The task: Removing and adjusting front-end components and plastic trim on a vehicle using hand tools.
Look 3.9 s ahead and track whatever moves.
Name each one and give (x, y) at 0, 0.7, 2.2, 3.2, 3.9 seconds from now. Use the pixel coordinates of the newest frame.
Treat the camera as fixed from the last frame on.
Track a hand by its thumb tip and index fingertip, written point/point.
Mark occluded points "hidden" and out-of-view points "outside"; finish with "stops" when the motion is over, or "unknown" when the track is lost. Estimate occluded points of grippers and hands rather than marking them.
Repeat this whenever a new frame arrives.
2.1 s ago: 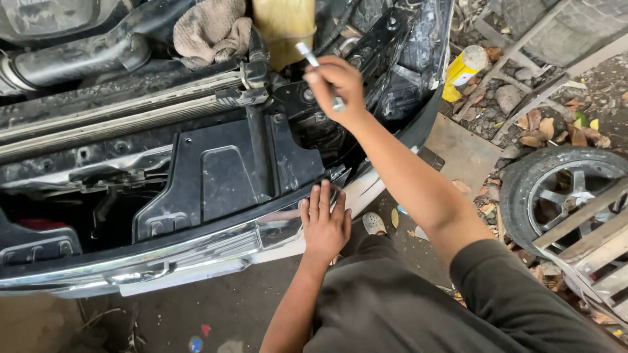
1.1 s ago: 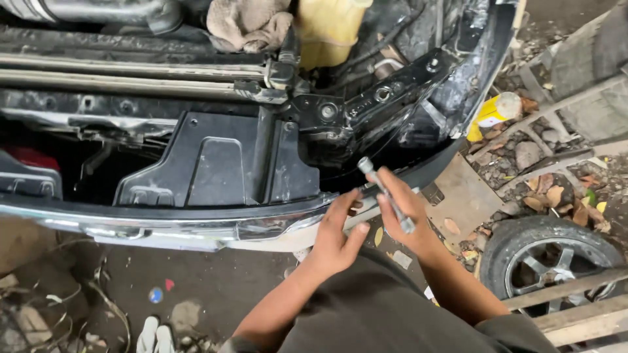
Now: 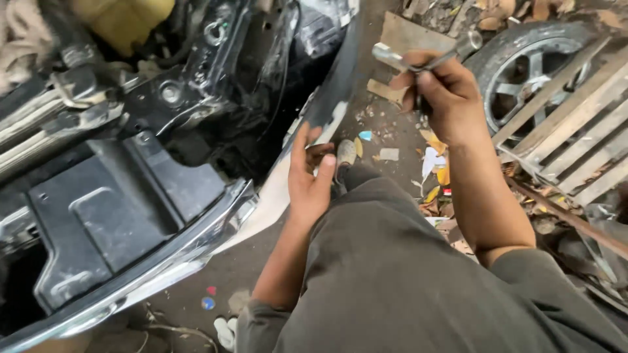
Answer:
Y-shaped three-way socket wrench: (422, 69) (503, 24) outside outside hidden
left hand: (330, 158)/(305, 126) (430, 63)/(419, 46) outside outside outside
right hand: (420, 77)/(407, 62) (498, 30)/(495, 11) outside outside outside

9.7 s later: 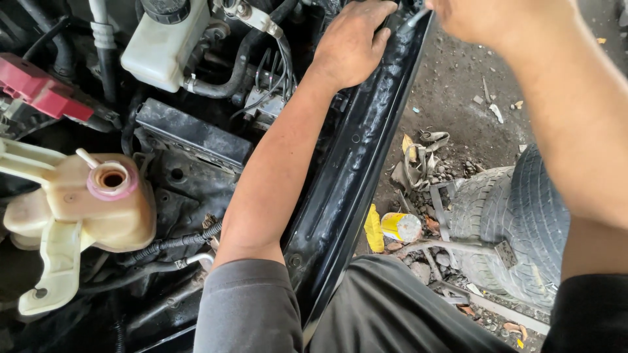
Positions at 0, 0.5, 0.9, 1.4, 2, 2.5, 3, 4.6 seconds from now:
Y-shaped three-way socket wrench: hidden hidden outside outside outside (421, 8) (443, 8) outside
left hand: (385, 33)/(392, 5) (387, 33)/(396, 5) (387, 13)/(378, 12) outside/(376, 29) (394, 8)/(378, 27) (395, 8)/(379, 24) (395, 8)/(380, 23) (408, 29)/(411, 15)

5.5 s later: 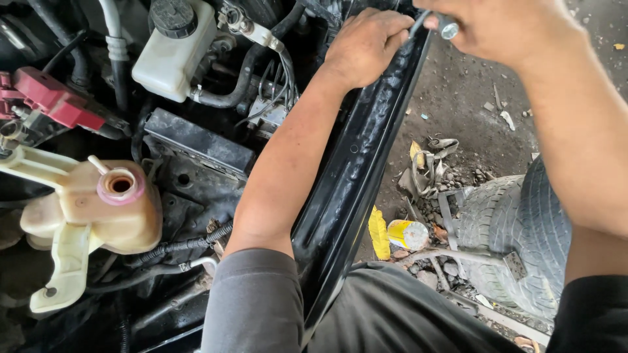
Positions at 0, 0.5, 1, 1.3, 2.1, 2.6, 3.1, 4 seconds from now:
Y-shaped three-way socket wrench: (437, 20) outside outside (481, 5) outside outside (506, 14) (478, 9)
left hand: (404, 35)/(411, 19) (358, 15)/(360, 1) (360, 26)/(373, 2) (355, 30)/(374, 9) (358, 36)/(360, 34) (370, 100)/(362, 83) (383, 102)/(366, 91) (369, 103)/(361, 89)
right hand: (454, 32)/(427, 5) outside outside (470, 11)/outside (454, 5)/outside (470, 6)/outside (527, 34)/outside (493, 21)/outside

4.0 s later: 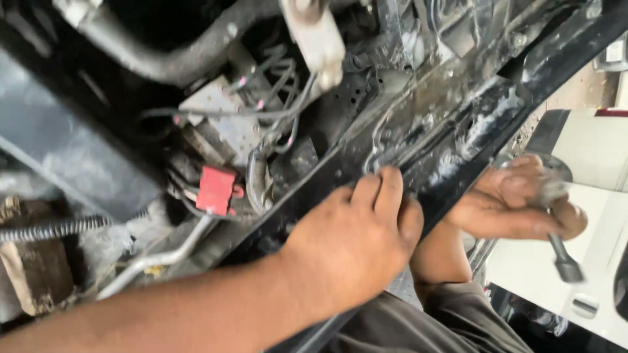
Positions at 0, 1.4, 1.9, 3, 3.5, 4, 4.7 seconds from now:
Y-shaped three-way socket wrench: (548, 206) outside outside outside outside outside outside
left hand: (390, 234)/(391, 204) outside outside outside outside outside outside
right hand: (554, 235)/(566, 206) outside outside outside outside outside outside

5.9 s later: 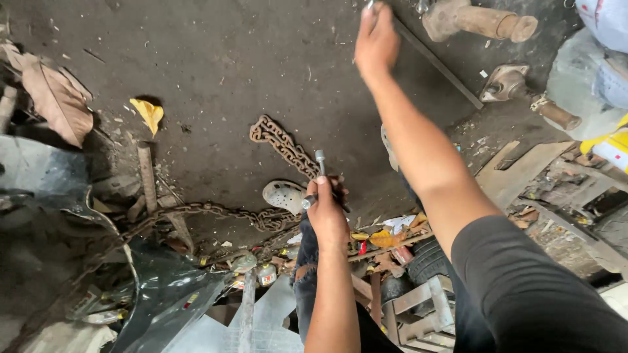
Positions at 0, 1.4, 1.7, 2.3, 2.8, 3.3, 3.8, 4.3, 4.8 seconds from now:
Y-shaped three-way socket wrench: (322, 183) outside outside hidden hidden hidden hidden hidden hidden
silver T-handle socket wrench: (370, 6) outside stops
left hand: (319, 178)/(331, 181) outside outside unknown
right hand: (366, 14)/(372, 11) outside outside outside unknown

